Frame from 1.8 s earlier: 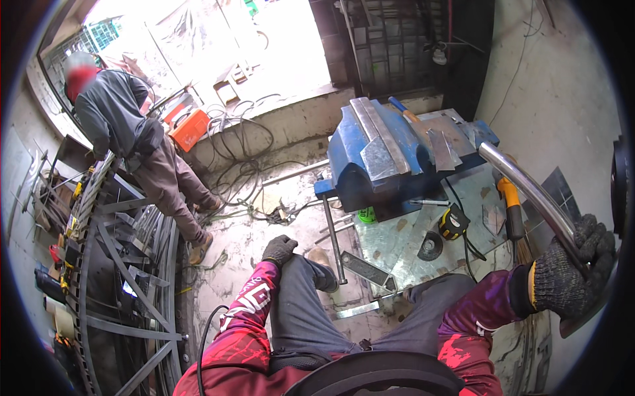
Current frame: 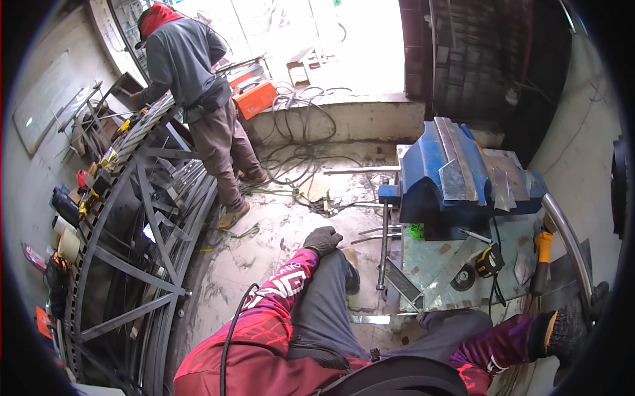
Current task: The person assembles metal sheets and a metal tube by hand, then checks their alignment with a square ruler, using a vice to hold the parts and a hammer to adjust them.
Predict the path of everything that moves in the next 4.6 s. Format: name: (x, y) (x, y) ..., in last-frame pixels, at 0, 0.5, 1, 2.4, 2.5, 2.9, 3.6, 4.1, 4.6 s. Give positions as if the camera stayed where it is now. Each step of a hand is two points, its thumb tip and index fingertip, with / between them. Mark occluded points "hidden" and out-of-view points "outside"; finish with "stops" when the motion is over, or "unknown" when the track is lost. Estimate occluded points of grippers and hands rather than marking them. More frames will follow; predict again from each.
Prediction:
steel hammer with tube handle: hidden (578, 258) (582, 267) (581, 269) (579, 272) (575, 277) (501, 145) (487, 158) (495, 146)
left hand: (341, 236)/(335, 237) (337, 235)/(330, 236) (338, 236)/(331, 236) (335, 233)/(330, 234) (335, 235)/(330, 235) (347, 238)/(343, 234) (379, 282)/(378, 277) (381, 282)/(383, 278) (387, 286)/(387, 280)

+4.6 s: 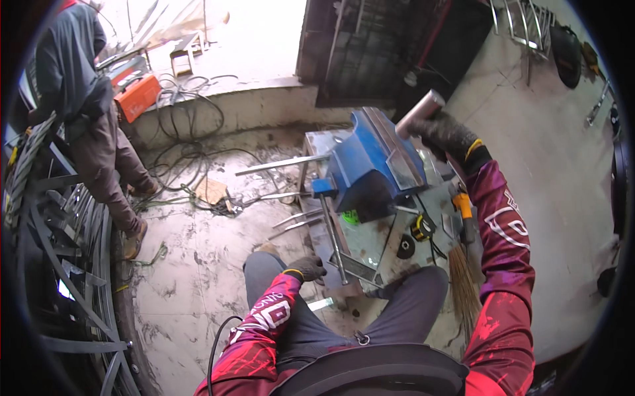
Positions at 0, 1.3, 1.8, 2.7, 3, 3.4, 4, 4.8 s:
steel hammer with tube handle: (435, 137) (435, 143) (433, 145) (439, 161) (437, 180) (445, 178) (443, 184) (436, 164)
right hand: (405, 133)/(408, 138) (408, 141)/(412, 141) (406, 130)/(410, 133) (410, 152)/(409, 152) (414, 170)/(412, 164) (420, 175)/(421, 167) (420, 174)/(420, 169) (407, 156)/(406, 151)

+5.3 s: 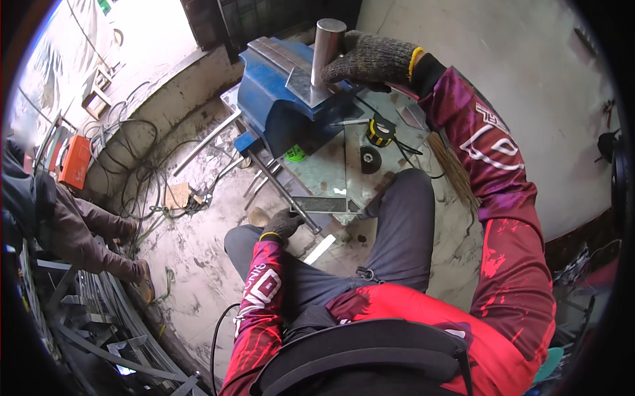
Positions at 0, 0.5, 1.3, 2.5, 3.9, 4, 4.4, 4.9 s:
steel hammer with tube handle: (365, 71) (428, 134) (402, 92) (396, 123) stops
left hand: (304, 218)/(298, 216) (210, 166)/(211, 161) (309, 90)/(315, 78) (262, 51)/(275, 52) (277, 178)/(275, 181) (274, 178)/(272, 181) (278, 182)/(277, 183) (270, 184)/(273, 185)
right hand: (328, 77)/(330, 76) (422, 96)/(419, 94) (388, 89)/(388, 85) (380, 88)/(382, 82) (308, 221)/(316, 228) (308, 223)/(319, 229) (310, 220)/(321, 229) (307, 210)/(298, 217)

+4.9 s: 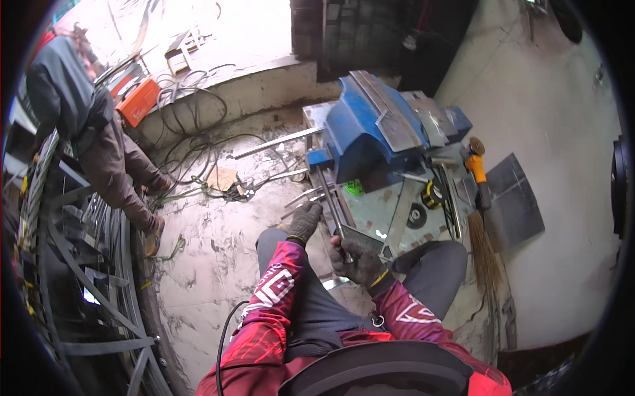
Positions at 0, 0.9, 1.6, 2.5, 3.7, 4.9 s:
steel vise handle bar: (333, 213) (327, 212) (324, 213) (330, 211) (339, 211) (311, 186)
steel square ruler: (377, 245) (377, 245) (377, 245) (386, 228) (387, 238) (387, 238)
left hand: (317, 204)/(318, 207) (311, 216)/(309, 215) (315, 222)/(312, 223) (313, 225)/(312, 226) (323, 228)/(322, 225) (323, 213)/(317, 209)
right hand: (345, 240)/(334, 243) (352, 232)/(324, 244) (340, 236)/(324, 238) (352, 218)/(321, 219) (371, 219)/(339, 219) (390, 156)/(403, 132)

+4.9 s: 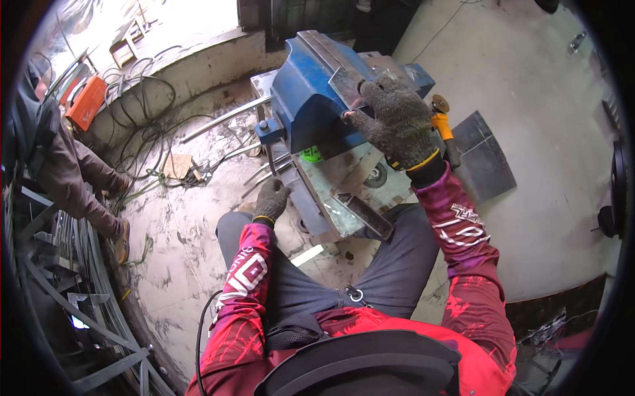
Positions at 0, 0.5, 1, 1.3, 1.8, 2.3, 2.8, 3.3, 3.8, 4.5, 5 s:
bent metal sheet piece: (349, 89) (347, 84) (359, 89) (359, 89) (359, 89) (359, 89) (359, 89) (359, 89) (359, 89) (344, 79) (389, 79)
steel vise handle bar: (270, 158) (274, 161) (287, 156) (301, 151) (263, 157) (283, 185) (290, 161) (288, 169) (277, 180) (281, 149) (281, 148)
left hand: (286, 186)/(279, 182) (295, 193)/(290, 193) (286, 146)/(285, 136) (287, 109)/(284, 96) (272, 153)/(266, 151) (304, 206)/(279, 183) (287, 179)/(295, 156) (309, 194)/(291, 165) (298, 197)/(288, 187) (305, 160)/(288, 138) (300, 166)/(287, 143)
right hand: (352, 117)/(364, 90) (355, 116)/(353, 110) (393, 111)/(400, 111) (404, 139)/(406, 143) (406, 138)/(408, 141) (383, 147)/(383, 147) (372, 155)/(372, 152) (383, 148)/(383, 146) (394, 145)/(393, 144) (353, 109)/(346, 101) (391, 118)/(389, 110)

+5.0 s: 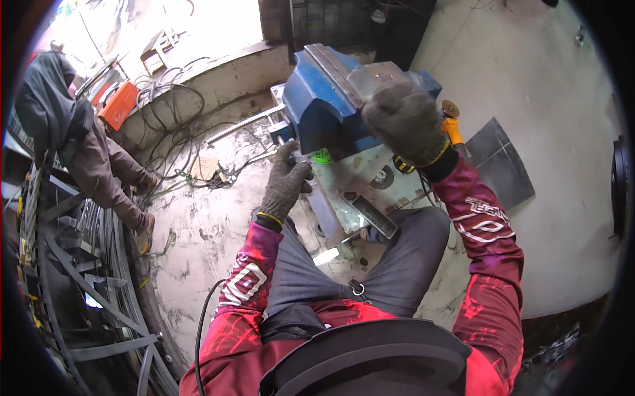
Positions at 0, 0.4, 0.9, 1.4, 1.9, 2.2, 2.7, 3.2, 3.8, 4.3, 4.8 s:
bent metal sheet piece: (371, 81) (395, 133) (376, 158) (440, 160) (449, 168) (418, 160) (411, 147) (398, 156) (390, 155) (463, 152) (489, 169)
steel vise handle bar: (290, 150) (287, 135) stops
left hand: (306, 165)/(295, 146) (350, 141)/(347, 120) (366, 152)/(369, 140) (414, 135)/(406, 105) (401, 175)/(404, 160) (400, 176)/(412, 162) (395, 162)/(405, 150) (406, 189)/(404, 119) (397, 188)/(393, 118) (386, 177)/(383, 117) (366, 173)/(369, 156)
right hand: (376, 116)/(372, 109) (420, 133)/(426, 134) (406, 165)/(414, 156) (469, 161)/(453, 143) (472, 161)/(461, 146) (438, 148)/(422, 140) (420, 153)/(413, 135) (415, 160)/(397, 147) (398, 166)/(392, 138) (480, 164)/(462, 144) (502, 181)/(490, 173)

